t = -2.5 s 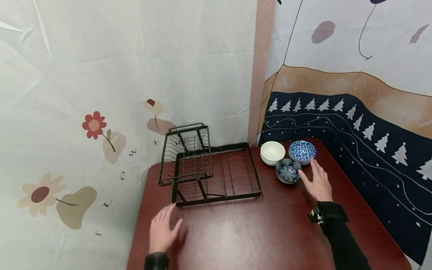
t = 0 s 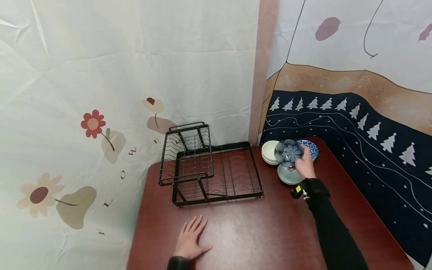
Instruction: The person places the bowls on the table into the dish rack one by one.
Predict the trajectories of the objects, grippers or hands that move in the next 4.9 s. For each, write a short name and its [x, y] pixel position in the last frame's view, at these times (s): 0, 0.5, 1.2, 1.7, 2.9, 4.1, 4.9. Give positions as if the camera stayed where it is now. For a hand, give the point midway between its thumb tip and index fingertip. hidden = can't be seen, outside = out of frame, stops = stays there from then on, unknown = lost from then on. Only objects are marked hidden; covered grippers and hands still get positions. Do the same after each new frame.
dark blue flower-patterned bowl: [288, 153] [271, 150] [268, 151] [262, 150] [237, 147] [235, 154] [235, 153]
right hand: [302, 153] [283, 145] [280, 146] [273, 145] [241, 145] [238, 149] [239, 149]

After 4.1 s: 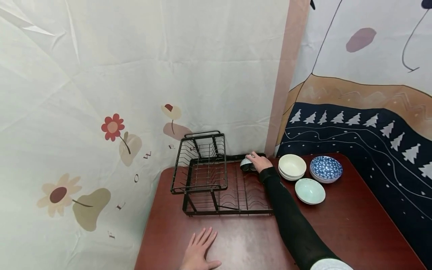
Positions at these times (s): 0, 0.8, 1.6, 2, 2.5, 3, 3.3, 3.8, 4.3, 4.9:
right hand: [253, 160] [254, 159] [255, 159] [255, 156] [289, 150] [330, 178] [326, 191] [325, 195] [330, 195] [330, 183]

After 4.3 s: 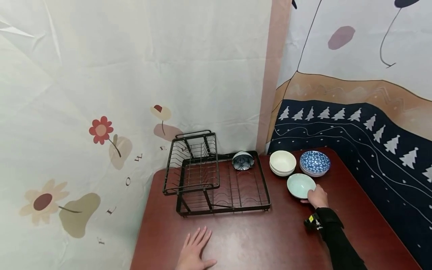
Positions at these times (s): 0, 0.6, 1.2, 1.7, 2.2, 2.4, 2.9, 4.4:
pale green bowl: [301, 185] [302, 179] [284, 169] [268, 162] [256, 160] [254, 160] [249, 161] [244, 163]
right hand: [320, 189] [319, 177] [298, 163] [281, 157] [266, 153] [264, 153] [258, 154] [251, 158]

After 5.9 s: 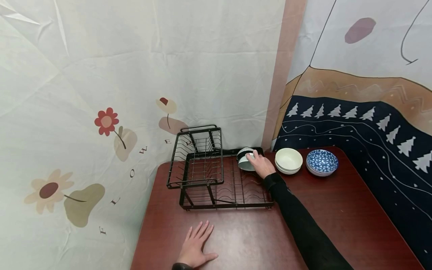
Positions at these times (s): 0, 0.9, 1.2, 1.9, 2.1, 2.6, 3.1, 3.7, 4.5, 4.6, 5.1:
right hand: [253, 157] [250, 163] [250, 164] [250, 163] [249, 164] [265, 152] [293, 162] [301, 188] [300, 200] [300, 200] [308, 170]

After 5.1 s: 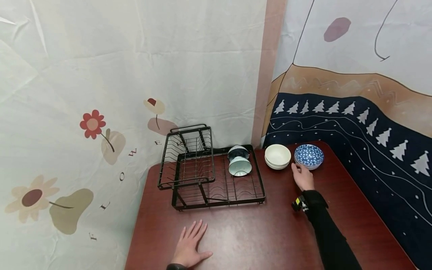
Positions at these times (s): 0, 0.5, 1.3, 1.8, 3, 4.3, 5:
cream bowl: [277, 155] [278, 155] [279, 156] [284, 146] [264, 154] [239, 166] [240, 171]
right hand: [296, 165] [290, 162] [293, 157] [300, 148] [274, 152] [247, 161] [247, 168]

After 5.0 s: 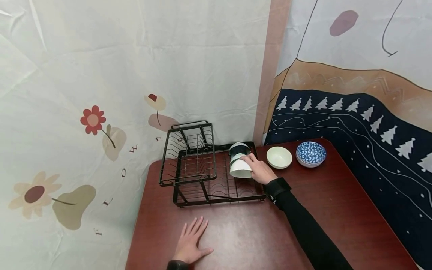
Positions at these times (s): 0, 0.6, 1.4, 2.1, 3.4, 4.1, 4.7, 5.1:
right hand: [248, 165] [249, 169] [247, 168] [246, 171] [291, 161] [293, 165] [295, 166] [289, 159]

